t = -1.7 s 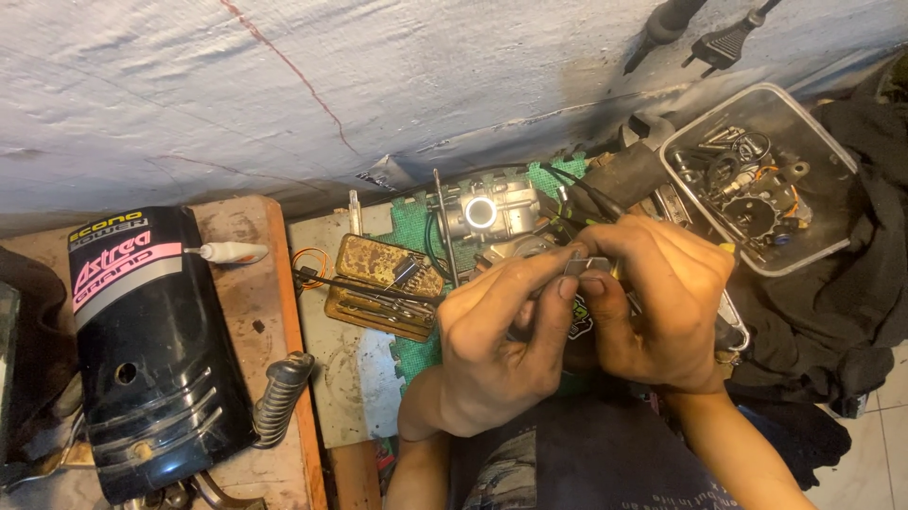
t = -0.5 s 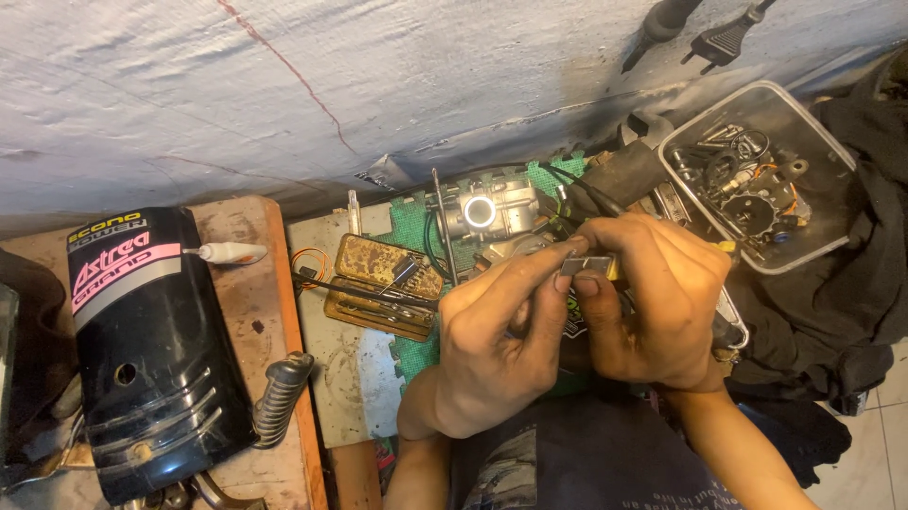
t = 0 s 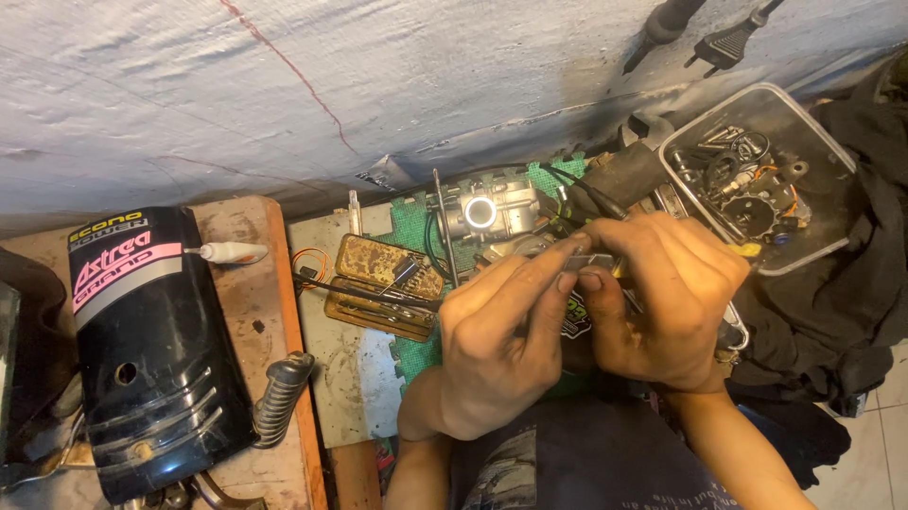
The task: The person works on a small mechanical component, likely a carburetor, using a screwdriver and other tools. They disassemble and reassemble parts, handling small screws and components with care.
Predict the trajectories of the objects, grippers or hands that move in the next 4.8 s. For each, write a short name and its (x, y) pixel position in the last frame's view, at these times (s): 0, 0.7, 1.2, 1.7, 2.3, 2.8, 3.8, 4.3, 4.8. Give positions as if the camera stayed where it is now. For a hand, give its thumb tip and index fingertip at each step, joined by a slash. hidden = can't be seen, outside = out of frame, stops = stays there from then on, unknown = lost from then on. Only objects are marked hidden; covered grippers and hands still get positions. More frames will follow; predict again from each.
right hand: (576, 258)/(596, 229) (579, 245)/(598, 223) (577, 278)/(594, 249) (572, 272)/(589, 247) (571, 273)/(582, 245) (577, 271)/(585, 246) (585, 261)/(593, 244) (607, 249)/(605, 228) (593, 254)/(597, 231)

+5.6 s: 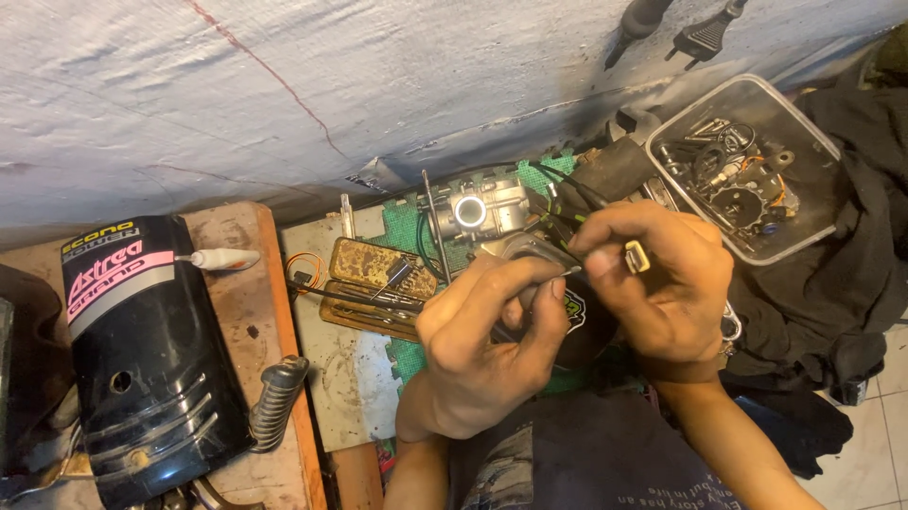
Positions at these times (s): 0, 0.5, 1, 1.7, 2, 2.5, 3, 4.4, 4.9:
yellow utility knife: (637, 256) (629, 264) (633, 250) (625, 254) (630, 252) (629, 252) (629, 256) (631, 239) (621, 244)
left hand: (559, 275)/(551, 264) (552, 274)/(552, 270) (530, 272)/(541, 270) (538, 274)/(540, 257) (537, 267)/(542, 253) (544, 266)/(545, 250) (547, 270)/(550, 254) (559, 265)/(563, 240) (531, 259)/(537, 258)
right hand: (594, 254)/(591, 241) (583, 275)/(581, 246) (582, 273)/(587, 226) (556, 266)/(561, 245) (557, 260)/(560, 240) (557, 260)/(563, 240) (561, 263)/(564, 240) (579, 251)/(577, 236) (569, 268)/(571, 229)

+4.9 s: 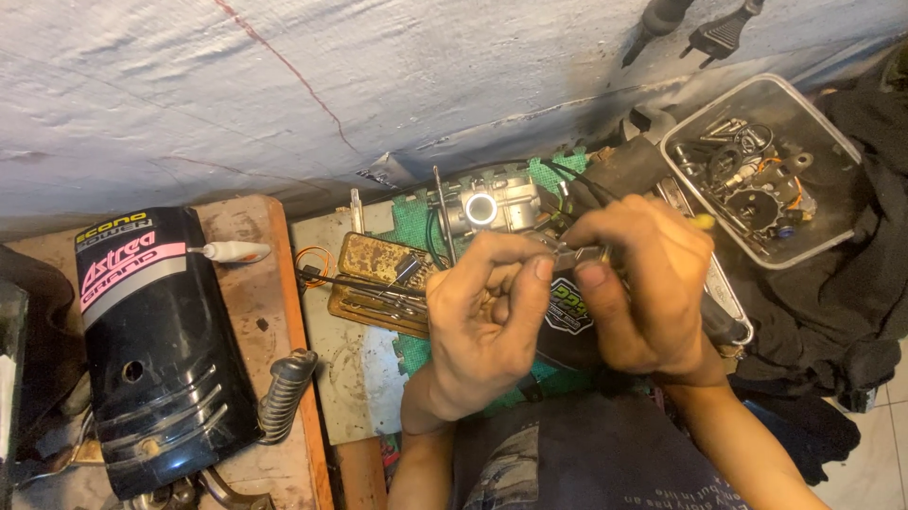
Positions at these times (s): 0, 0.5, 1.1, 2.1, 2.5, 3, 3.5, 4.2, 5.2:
yellow utility knife: (633, 244) (650, 248) (636, 268) (642, 256) (647, 256) (616, 229) (623, 239) (634, 253) (655, 277)
thin black cable with connector: (416, 295) (419, 302) (421, 298) (422, 310) (424, 320) (416, 311) stops
left hand: (540, 257)/(546, 256) (573, 256)/(566, 235) (560, 274)/(561, 271) (556, 275)/(554, 250) (550, 267)/(546, 249) (561, 259)/(555, 249) (553, 267)/(543, 254) (561, 271)/(554, 262) (573, 281)/(560, 268)
right hand: (579, 267)/(581, 228) (587, 261)/(593, 228) (571, 272)/(584, 228) (565, 268)/(579, 236) (564, 262)/(572, 239) (620, 226)/(604, 213) (603, 243)/(597, 225) (580, 280)/(590, 241) (583, 274)/(594, 252)

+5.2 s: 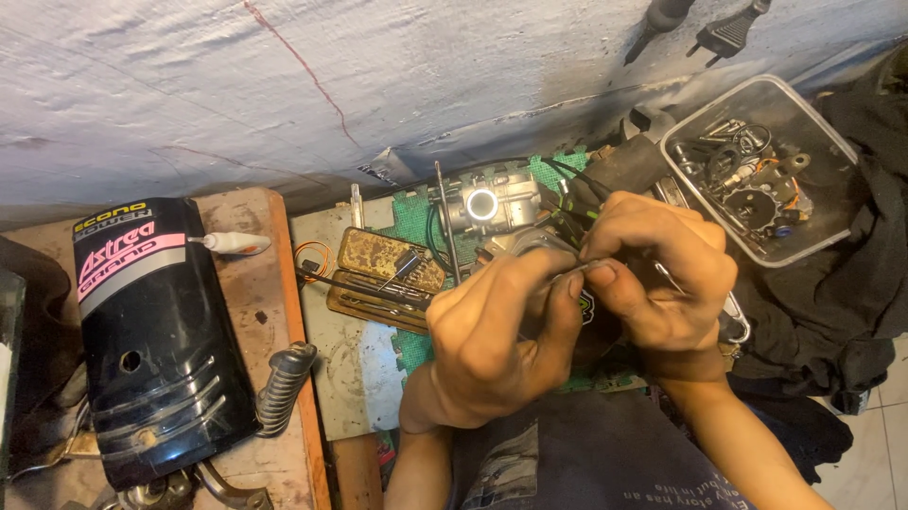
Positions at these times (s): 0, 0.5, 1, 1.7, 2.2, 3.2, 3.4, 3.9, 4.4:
yellow utility knife: (658, 269) (630, 260) (638, 238) (629, 245) (632, 238) (651, 266) (657, 271) (656, 257) (658, 245)
left hand: (576, 272)/(563, 260) (570, 266)/(566, 267) (546, 268)/(556, 263) (538, 277)/(549, 272) (545, 276)/(547, 275) (576, 279)/(566, 260) (582, 283)/(570, 272) (561, 280)/(550, 271) (557, 263)/(554, 233)
right hand: (587, 266)/(597, 244) (596, 283)/(595, 228) (570, 268)/(588, 237) (562, 266)/(574, 239) (560, 258)/(571, 238) (599, 277)/(595, 259) (599, 272)/(599, 260) (595, 297)/(603, 244) (590, 257)/(599, 229)

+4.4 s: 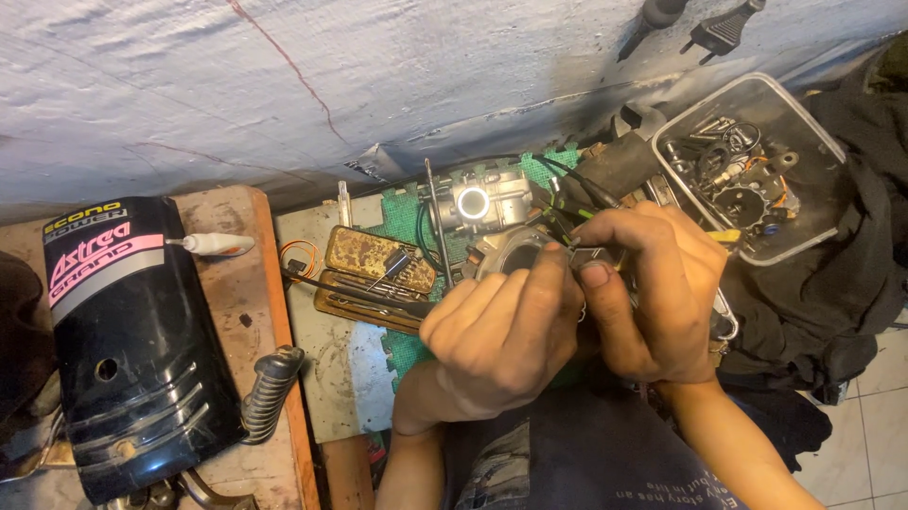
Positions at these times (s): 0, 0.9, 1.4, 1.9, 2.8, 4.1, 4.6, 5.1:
yellow utility knife: (654, 246) (658, 245) (658, 239) (639, 189) (616, 187) (581, 208) (570, 204) (570, 204)
thin black cable with connector: (411, 307) (414, 307) (419, 299) (431, 247) (402, 232) (338, 268) hidden hidden
left hand: (553, 265)/(550, 235) (573, 269)/(567, 239) (572, 262)/(570, 235) (565, 192)/(565, 177) (540, 193)/(541, 172) (496, 229)/(489, 213) (286, 308)/(266, 288) (196, 319)/(202, 285)
right hand: (586, 258)/(595, 231) (588, 257)/(603, 233) (592, 247)/(602, 224) (586, 193)/(590, 177) (567, 186)/(573, 167) (539, 201)/(541, 188) (505, 209)/(512, 187) (500, 239)/(498, 222)

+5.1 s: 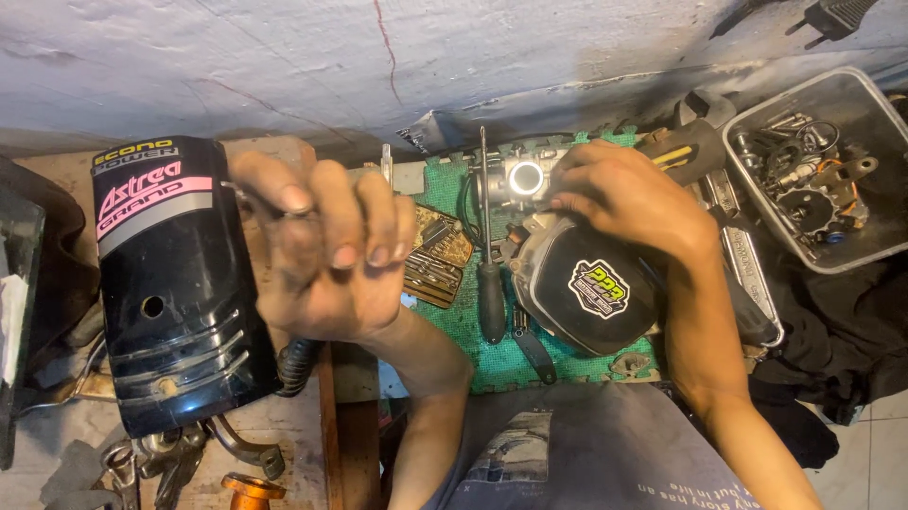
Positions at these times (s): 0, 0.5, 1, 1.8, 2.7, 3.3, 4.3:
yellow utility knife: (664, 160) (664, 160) (653, 143) hidden (470, 268) (470, 268) (447, 306)
left hand: (284, 243)/(291, 209) (424, 219)/(418, 201) (422, 210)/(418, 204) (390, 208)/(394, 195) (450, 174)/(442, 165) (467, 232)/(467, 217) (424, 284)/(410, 283)
right hand: (556, 212)/(554, 194) (589, 197)/(573, 152) (604, 211)/(573, 173) (508, 291)/(480, 248) (531, 315)/(504, 282) (533, 323)/(495, 293) (498, 351)/(472, 328)

